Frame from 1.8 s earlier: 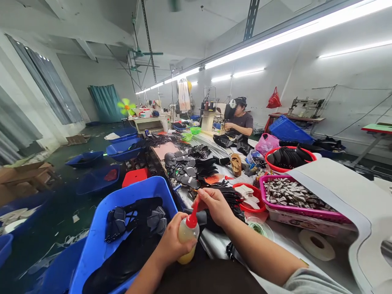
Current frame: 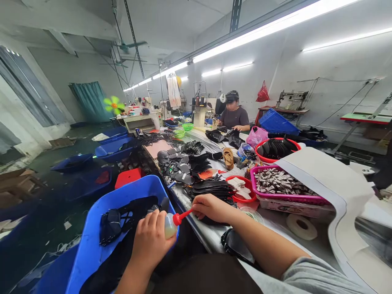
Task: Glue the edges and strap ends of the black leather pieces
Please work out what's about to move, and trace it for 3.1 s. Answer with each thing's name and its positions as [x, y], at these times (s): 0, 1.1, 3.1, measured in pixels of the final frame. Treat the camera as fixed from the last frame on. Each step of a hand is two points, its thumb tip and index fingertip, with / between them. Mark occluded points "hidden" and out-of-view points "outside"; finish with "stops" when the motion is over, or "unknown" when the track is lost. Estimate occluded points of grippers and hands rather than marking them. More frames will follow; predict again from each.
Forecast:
half-full clear squeeze bottle with red nozzle: [168, 225] [170, 242] [219, 161]
left hand: [170, 225]/[166, 214] [177, 246]/[177, 230] [170, 195]/[163, 198]
right hand: [191, 206]/[195, 214] [194, 208]/[198, 212] [217, 157]/[218, 155]

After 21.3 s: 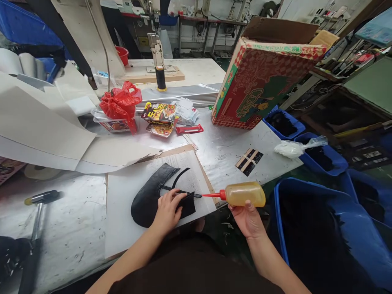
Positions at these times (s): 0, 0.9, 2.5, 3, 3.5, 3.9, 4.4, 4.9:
amber glue bottle with red nozzle: [243, 194] [239, 194] hidden hidden hidden [237, 194] [226, 192] [225, 192]
black leather shoe upper with straps: [154, 196] [154, 195] hidden [153, 207] [150, 209] [155, 195] stops
left hand: [177, 205]/[185, 196] [176, 190]/[180, 182] unknown

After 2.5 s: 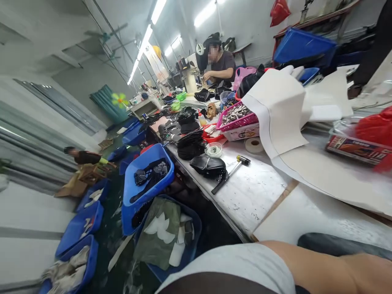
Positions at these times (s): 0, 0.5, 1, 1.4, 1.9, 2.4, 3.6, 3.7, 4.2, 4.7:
black leather shoe upper with straps: hidden outside [366, 255] outside outside stops

